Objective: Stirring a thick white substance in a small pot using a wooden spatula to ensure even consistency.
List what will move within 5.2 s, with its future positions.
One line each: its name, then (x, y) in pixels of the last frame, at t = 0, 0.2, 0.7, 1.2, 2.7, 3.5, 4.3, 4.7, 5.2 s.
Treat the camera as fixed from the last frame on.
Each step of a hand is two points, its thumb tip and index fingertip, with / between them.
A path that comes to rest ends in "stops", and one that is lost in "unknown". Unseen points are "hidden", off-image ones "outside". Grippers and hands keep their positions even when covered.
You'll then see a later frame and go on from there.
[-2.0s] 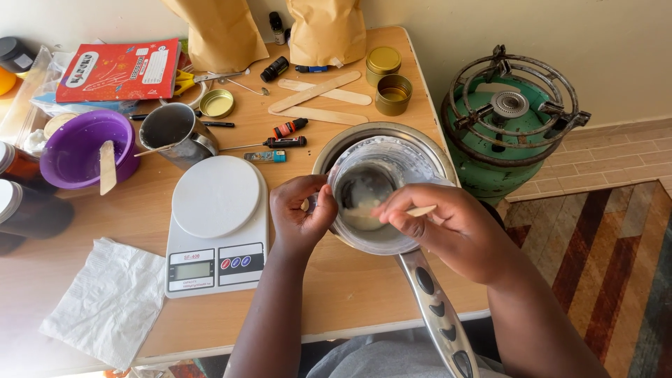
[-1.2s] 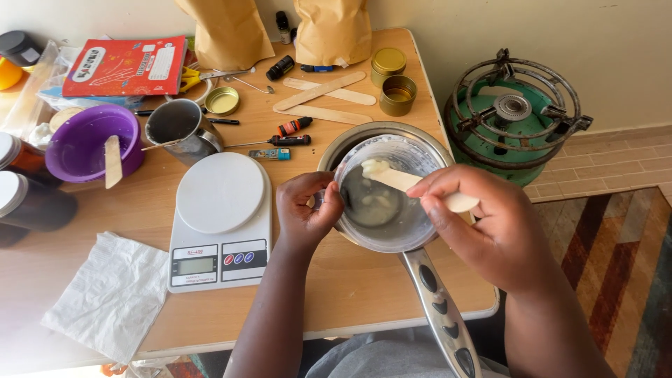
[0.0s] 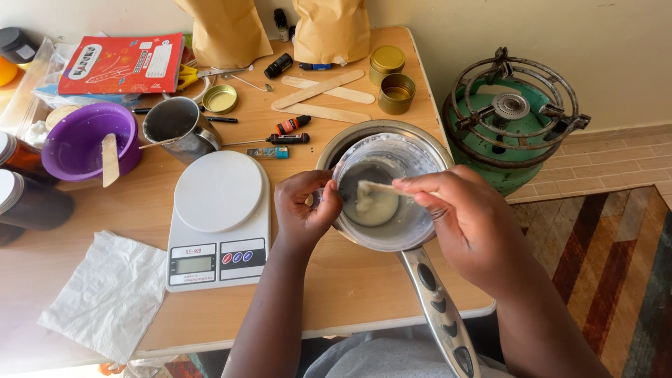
wooden spatula: (397, 190) (408, 183) (384, 216) (386, 207) (423, 186) (419, 183) (399, 186) (385, 197) (389, 207)
right hand: (441, 206)/(404, 189) (413, 196)/(400, 175) (378, 242)/(369, 234) (394, 213)/(387, 189) (445, 192)/(442, 186) (434, 182)/(433, 184) (409, 196)/(399, 176) (419, 221)/(374, 205) (396, 217)/(394, 185)

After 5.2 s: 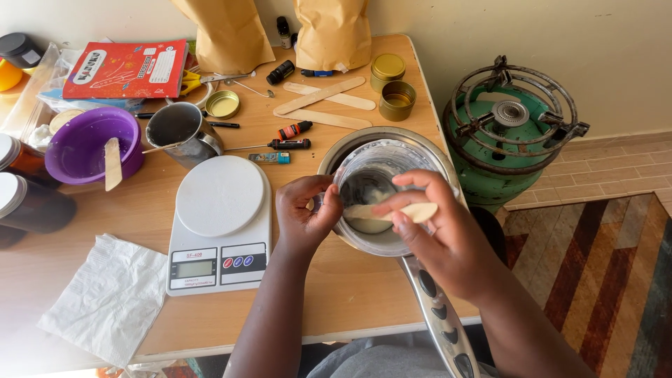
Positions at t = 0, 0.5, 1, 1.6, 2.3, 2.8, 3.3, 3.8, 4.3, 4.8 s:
wooden spatula: (390, 212) (402, 207) (422, 194) (383, 214) (421, 209) (409, 199) (399, 223) (428, 184) (414, 166) (386, 154)
right hand: (396, 222)/(394, 190) (427, 218)/(397, 216) (430, 203)/(425, 206) (399, 223)/(379, 193) (429, 216)/(414, 205) (421, 212)/(408, 203) (403, 224)/(392, 230) (456, 181)/(438, 177) (428, 137)/(420, 145) (396, 126)/(390, 135)

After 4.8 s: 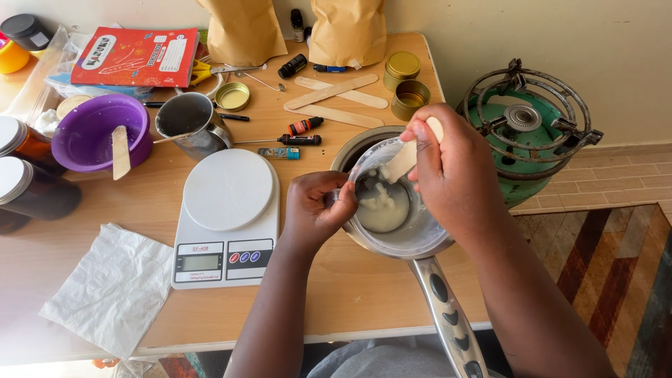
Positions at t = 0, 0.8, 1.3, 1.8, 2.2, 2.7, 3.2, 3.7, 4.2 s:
wooden spatula: (408, 153) (381, 209) (401, 171) (411, 212) (434, 213) (437, 214) (455, 198) (447, 184) (447, 195)
left hand: (353, 185)/(350, 202) (349, 182)/(357, 191) (342, 181)/(356, 184) (348, 183)/(352, 189) (347, 182)/(352, 189) (348, 182)/(350, 195) (348, 183)/(345, 202) stops
right hand: (421, 124)/(413, 133) (374, 212)/(366, 226) (390, 170)/(400, 171) (406, 217)/(400, 213) (444, 200)/(425, 204) (448, 210)/(418, 230) (463, 191)/(465, 194) (445, 180)/(458, 167) (451, 184)/(465, 174)

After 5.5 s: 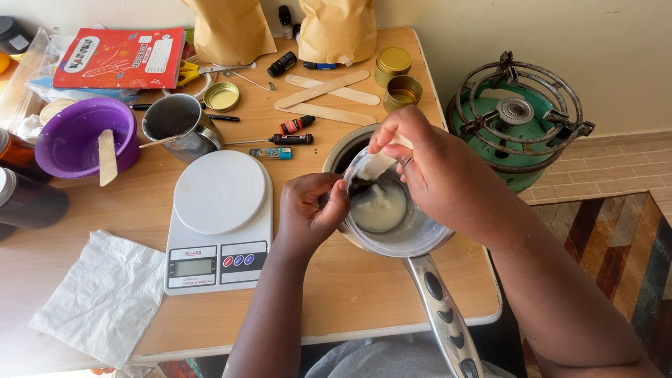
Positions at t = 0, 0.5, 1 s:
wooden spatula: (382, 160) (421, 162) (424, 172)
right hand: (408, 162)/(385, 145) (435, 156)/(433, 155) (430, 166)/(417, 158)

